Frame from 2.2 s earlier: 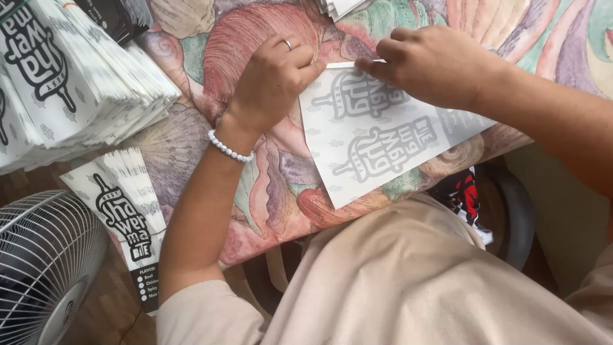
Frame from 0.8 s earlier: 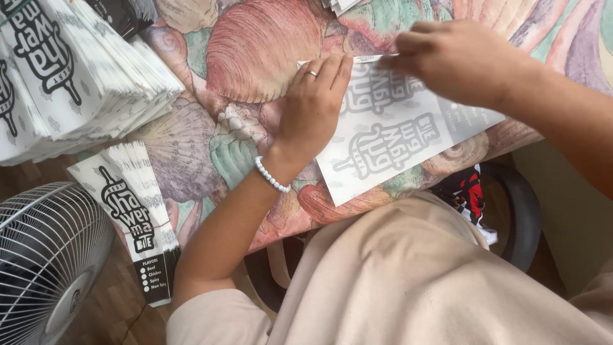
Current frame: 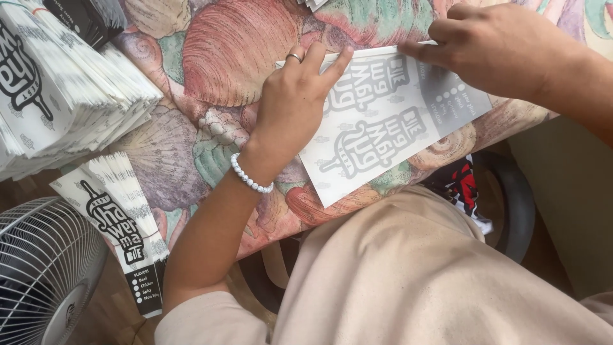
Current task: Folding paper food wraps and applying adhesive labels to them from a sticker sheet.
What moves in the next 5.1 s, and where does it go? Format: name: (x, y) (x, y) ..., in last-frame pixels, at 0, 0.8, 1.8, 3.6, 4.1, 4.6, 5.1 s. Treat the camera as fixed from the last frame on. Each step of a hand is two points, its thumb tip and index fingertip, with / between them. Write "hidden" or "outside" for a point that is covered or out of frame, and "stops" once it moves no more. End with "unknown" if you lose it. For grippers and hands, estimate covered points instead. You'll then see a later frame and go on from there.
white printed shawarma paper wrap: (391, 107) (394, 106) (388, 120) hidden (436, 58) (420, 76) (451, 66)
left hand: (303, 79)/(348, 50) (312, 90)/(355, 49) (327, 73)/(351, 48) (338, 53)/outside (337, 44)/(340, 33) (338, 53)/(338, 44) (355, 112)/(357, 109)
right hand: (457, 45)/(405, 45) (503, 42)/(485, 41) (378, 75)/(369, 57) unknown

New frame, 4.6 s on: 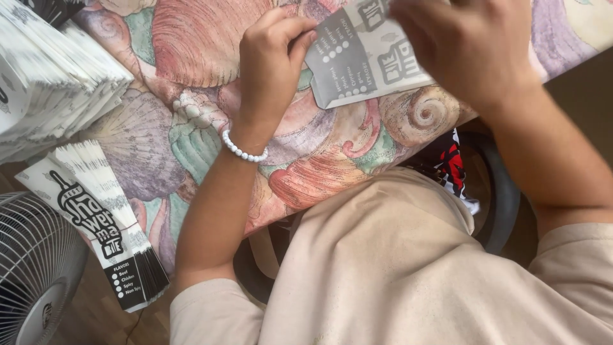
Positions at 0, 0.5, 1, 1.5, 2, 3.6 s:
white printed shawarma paper wrap: (397, 53) (427, 40) (423, 49) (418, 51) stops
left hand: (314, 32)/(313, 23) (333, 93)/(335, 89) (332, 101)/(335, 99) (323, 103)/(331, 97) (322, 103)/(336, 98) (325, 119)/(369, 84)
right hand: outside/(411, 18) (371, 110)/(367, 97) (367, 97)/(366, 93) (396, 86)/(388, 83) (422, 86)/(411, 79) unknown

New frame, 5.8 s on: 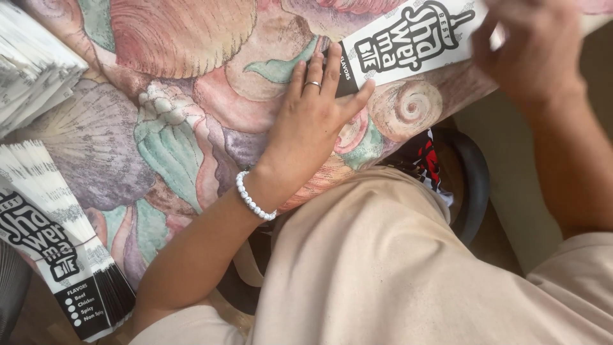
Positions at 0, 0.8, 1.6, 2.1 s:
white printed shawarma paper wrap: (410, 43) (414, 39) outside (447, 25)
left hand: (319, 107)/(373, 78) (324, 101)/(357, 79) (406, 12)/(400, 7) (387, 26)/(384, 28)
right hand: (476, 45)/(460, 36) (470, 3)/outside outside outside

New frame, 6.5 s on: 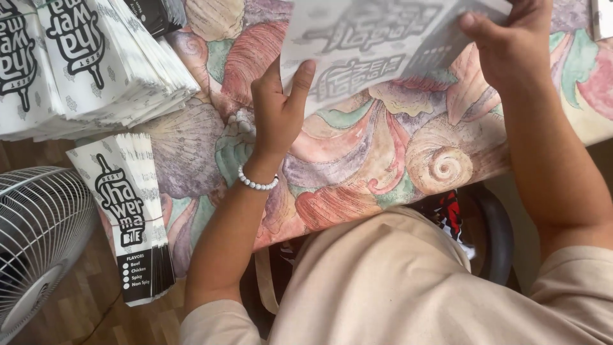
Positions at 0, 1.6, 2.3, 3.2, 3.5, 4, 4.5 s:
white printed shawarma paper wrap: (383, 43) (374, 36) (410, 124) (404, 139) (402, 140) (398, 141) (403, 138)
left hand: (312, 64)/(313, 47) (322, 73)/(323, 62) (306, 134)/(288, 85) (325, 91)/(328, 94) (331, 90)/(323, 102) (316, 96)/(307, 100) (337, 111)/(350, 91)

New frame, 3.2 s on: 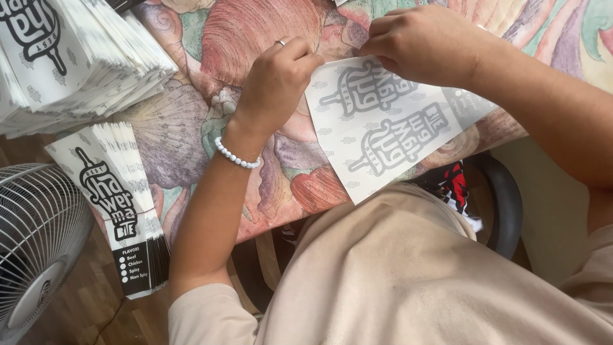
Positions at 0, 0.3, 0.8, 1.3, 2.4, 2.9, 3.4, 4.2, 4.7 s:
white printed shawarma paper wrap: (402, 110) (401, 110) (396, 112) (401, 109) (402, 109) (404, 107) (410, 105) (400, 112) (416, 105)
left hand: (313, 61)/(316, 64) (319, 59)/(311, 74) (303, 67)/(294, 72) (328, 84)/(341, 59) (322, 91)/(355, 54) (332, 94)/(365, 56) (337, 94)/(371, 53) (331, 86)/(353, 58) (344, 67)/(348, 75)
right hand: (378, 56)/(362, 56) (379, 63)/(355, 66) (374, 61)/(341, 63) (404, 53)/(378, 51) (466, 39)/(413, 45) (464, 37)/(401, 47) (547, 53)/(521, 38) (398, 59)/(399, 65) (483, 43)/(473, 49)

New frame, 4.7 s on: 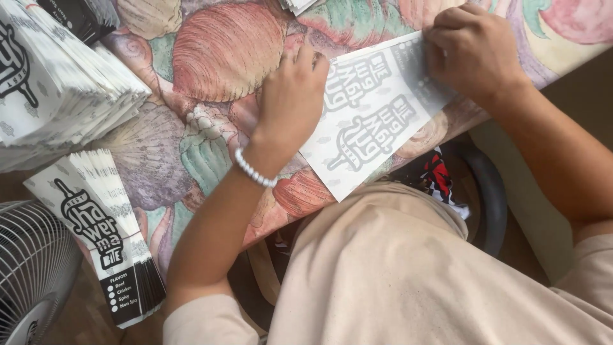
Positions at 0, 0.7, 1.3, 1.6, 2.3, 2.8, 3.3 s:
white printed shawarma paper wrap: (383, 101) (431, 8) (420, 55) (390, 61) (398, 66) stops
left hand: (308, 72)/(313, 79) (367, 33)/(365, 15) (305, 67)/(280, 22) (298, 73)/(298, 66) (322, 124)/(327, 118) (316, 123)/(322, 117) (305, 123)/(319, 121)
right hand: (436, 35)/(428, 42) outside outside/(406, 11) (374, 9)/(372, 12) (364, 143)/(357, 129) (364, 115)/(353, 110) (381, 110)/(369, 105)

